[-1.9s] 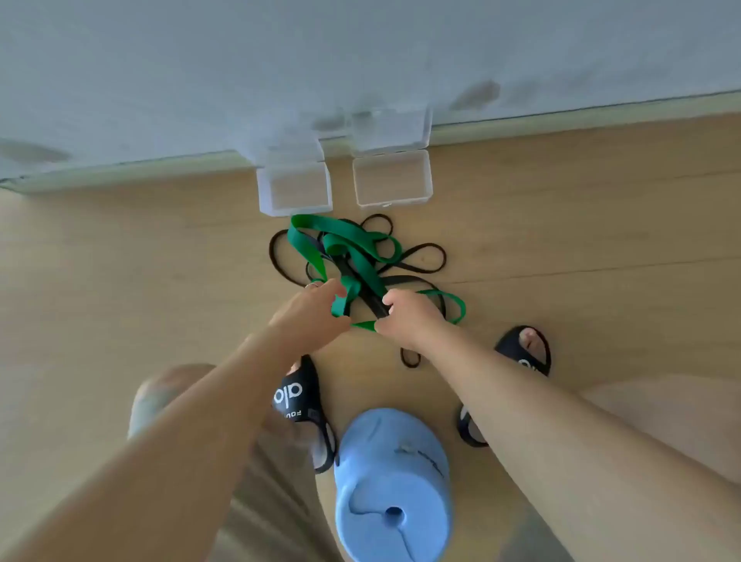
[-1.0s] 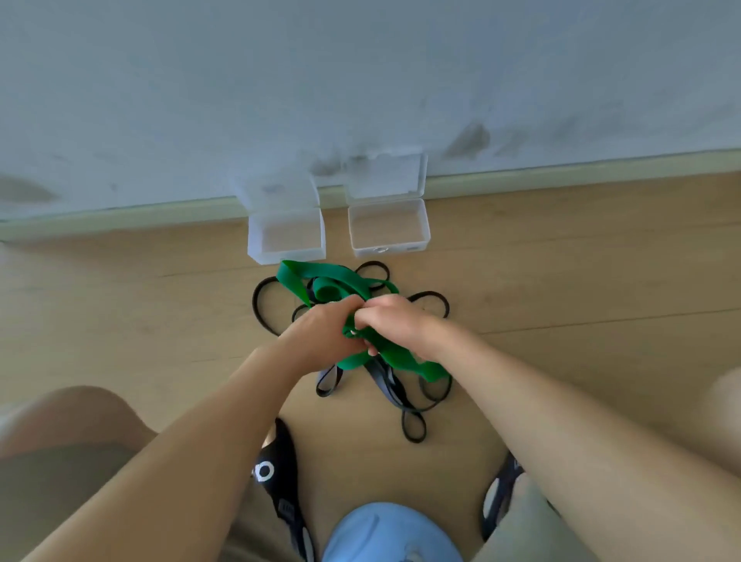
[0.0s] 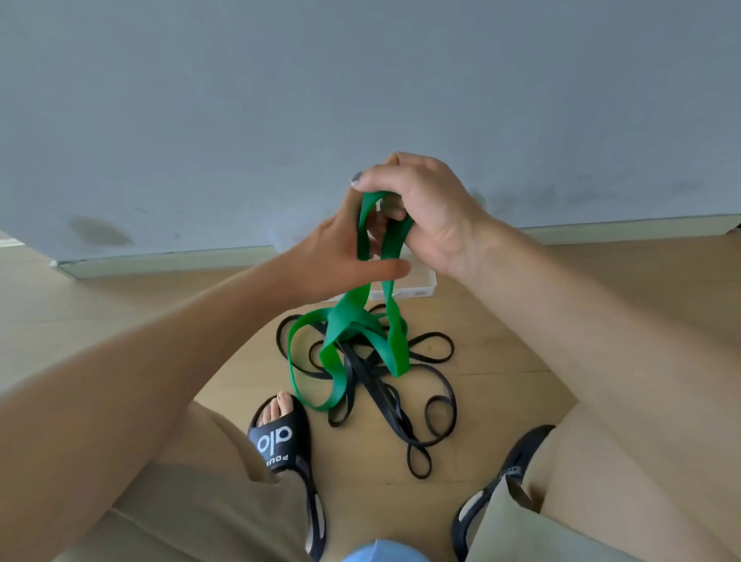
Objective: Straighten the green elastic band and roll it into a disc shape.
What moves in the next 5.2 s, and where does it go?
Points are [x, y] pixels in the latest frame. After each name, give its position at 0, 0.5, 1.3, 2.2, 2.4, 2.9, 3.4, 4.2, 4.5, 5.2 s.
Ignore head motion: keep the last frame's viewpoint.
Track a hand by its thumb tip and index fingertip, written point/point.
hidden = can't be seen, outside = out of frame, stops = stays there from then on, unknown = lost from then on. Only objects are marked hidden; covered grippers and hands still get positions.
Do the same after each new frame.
green elastic band: [359, 299] [353, 273] [346, 263] [337, 294] [331, 302] [350, 248] [363, 215] [342, 236] [351, 228] [330, 247]
left hand: [405, 268]/[389, 203] [378, 230]/[365, 228] [349, 292]/[348, 274] [374, 256]/[337, 247] [375, 265]/[347, 253] [374, 276]/[354, 251] [356, 243]/[335, 239] [347, 248]/[342, 225] [350, 245]/[341, 224] [339, 282]/[321, 251]
right hand: [355, 186]/[392, 188] [376, 192]/[384, 190] [383, 182]/[375, 177] [388, 195]/[355, 181] [354, 198]/[344, 209] [376, 143]/[378, 145] [422, 165]/[427, 173] [335, 207]/[344, 214] [330, 241]/[343, 203] [326, 262]/[339, 238]

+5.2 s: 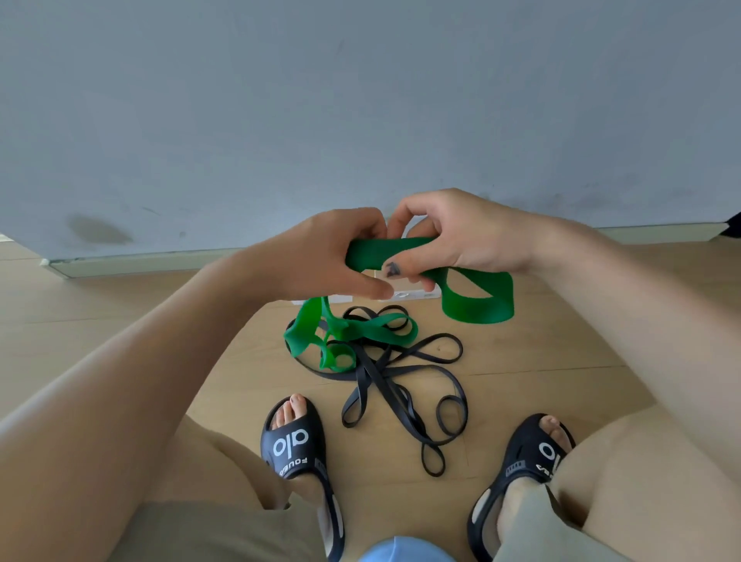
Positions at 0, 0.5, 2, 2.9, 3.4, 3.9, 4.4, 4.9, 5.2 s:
green elastic band: [376, 255] [391, 244] [408, 250] [422, 199] [422, 185] [407, 218] [395, 283] [411, 209] [412, 213]
left hand: [392, 291]/[376, 261] [398, 271]/[377, 258] [394, 271]/[400, 239] [384, 253]/[394, 232] [403, 250]/[405, 239] [409, 243]/[377, 243] [410, 262]/[380, 247] [400, 269]/[399, 242] [379, 249]/[386, 242]
right hand: [385, 273]/[392, 248] [406, 256]/[413, 249] [410, 187]/[413, 182] [421, 176]/[423, 173] [426, 163]/[429, 161] [432, 192]/[440, 213] [380, 221]/[406, 236] [422, 179]/[440, 193] [438, 180]/[461, 188]

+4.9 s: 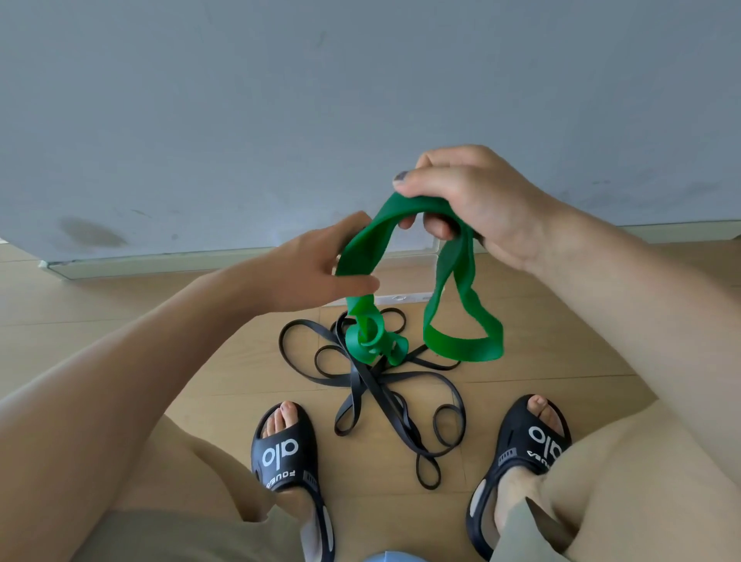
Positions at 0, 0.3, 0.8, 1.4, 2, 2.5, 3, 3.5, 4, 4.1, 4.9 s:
green elastic band: [388, 218] [389, 223] [401, 201] [389, 209] [375, 269] [383, 248] [407, 243] [403, 220] [406, 232] [405, 233] [390, 259]
left hand: [378, 282]/[378, 252] [357, 259]/[364, 253] [350, 253]/[373, 257] [368, 236]/[349, 251] [367, 294]/[369, 269] [341, 276]/[347, 265] [343, 244]/[346, 242] [346, 247]/[356, 229] [353, 263]/[374, 251] [364, 285]/[379, 271] [336, 271]/[353, 279]
right hand: [397, 186]/[416, 201] [414, 186]/[438, 197] [392, 185]/[396, 203] [417, 193]/[414, 185] [362, 240]/[382, 251] [385, 227]/[392, 233] [382, 206]/[375, 211] [393, 199]/[384, 202] [376, 208]/[362, 208] [376, 205]/[362, 206] [402, 244]/[407, 247]

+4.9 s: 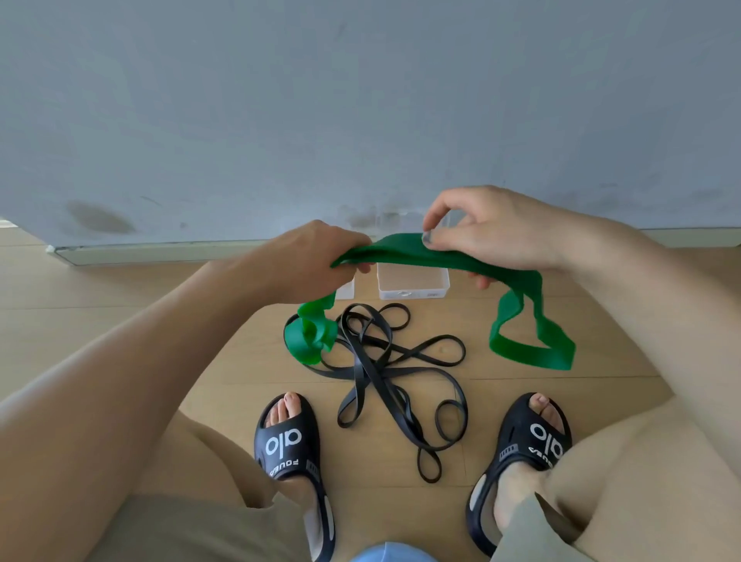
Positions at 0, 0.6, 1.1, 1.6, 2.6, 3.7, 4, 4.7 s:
green elastic band: [405, 249] [376, 267] [402, 265] [381, 248] [398, 178] [388, 213] [393, 202] [405, 202]
left hand: [351, 260]/[367, 269] [374, 275]/[359, 266] [359, 302]/[362, 278] [378, 292]/[352, 267] [250, 339]/[235, 344] [359, 291]/[353, 271] [309, 259]/[299, 259] [299, 269]/[297, 236]
right hand: [419, 234]/[423, 238] [363, 244]/[389, 258] [392, 250]/[404, 262] [392, 246]/[386, 247] [457, 150]/[447, 150] [412, 201]/[406, 206] [414, 195]/[408, 198] [424, 184]/[419, 189]

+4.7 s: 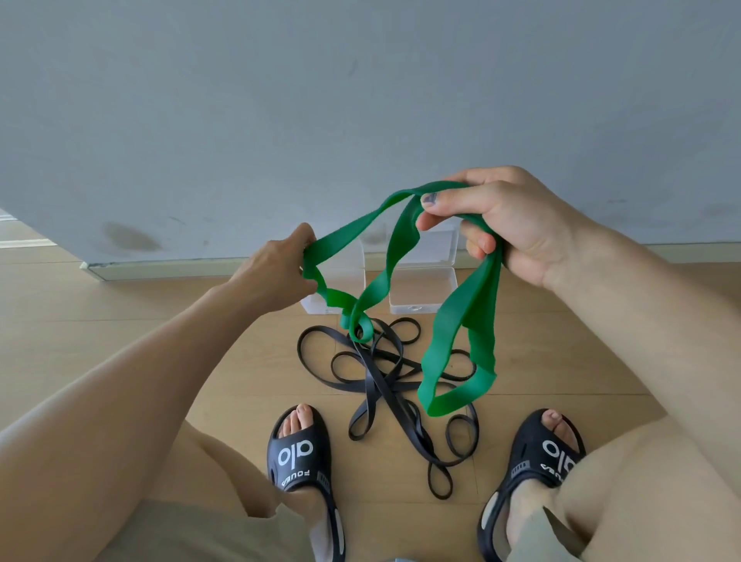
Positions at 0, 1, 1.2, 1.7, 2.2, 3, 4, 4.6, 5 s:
green elastic band: [411, 220] [412, 182] [417, 178] [414, 191] [420, 200] [424, 192] [422, 218] [419, 218] [415, 211]
left hand: [312, 283]/[312, 252] [390, 361]/[387, 360] [371, 338]/[371, 335] [340, 375]/[337, 382] [320, 339]/[324, 327] [287, 301]/[276, 319] [305, 302]/[303, 308] [268, 309]/[261, 309] [280, 278]/[275, 288]
right hand: [427, 205]/[423, 209] [447, 185]/[449, 193] [441, 183]/[445, 190] [458, 149]/[464, 153] [457, 169]/[459, 172] [455, 182]/[448, 185] [452, 194]/[447, 194] [455, 190]/[453, 191] [455, 195]/[453, 195]

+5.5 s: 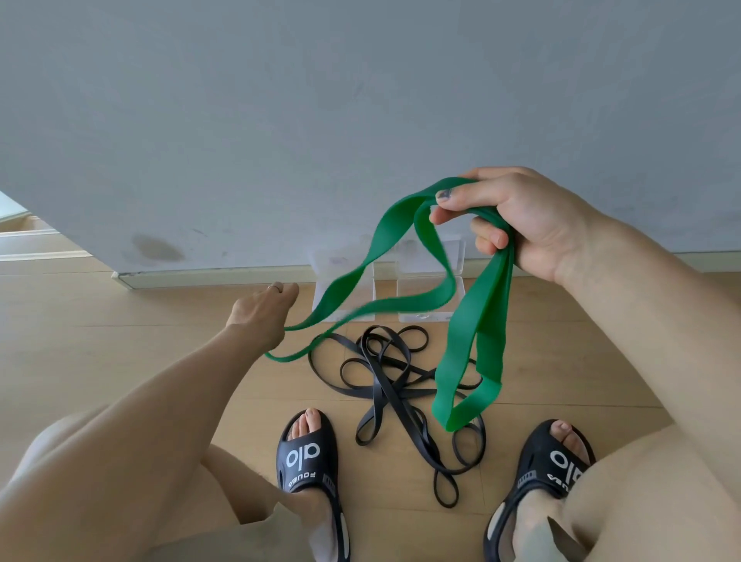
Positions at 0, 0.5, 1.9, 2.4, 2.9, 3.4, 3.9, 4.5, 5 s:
green elastic band: [423, 220] [420, 221] [426, 221] [432, 221] [429, 232] [427, 301] [427, 238] [427, 229] [387, 303]
left hand: [262, 318]/[284, 302] [288, 320]/[306, 317] [299, 323]/[301, 327] [243, 319]/[230, 308] [200, 299]/[205, 278] [360, 324]/[352, 268] [410, 284]/[411, 261] [377, 285]/[352, 275] [389, 287]/[379, 278]
right hand: [442, 203]/[441, 203] [445, 203]/[443, 206] [450, 201]/[452, 202] [460, 196]/[457, 201] [471, 206]/[473, 208] [421, 258]/[424, 269] [423, 226]/[423, 247] [460, 217]/[464, 234] [364, 239]/[367, 286]

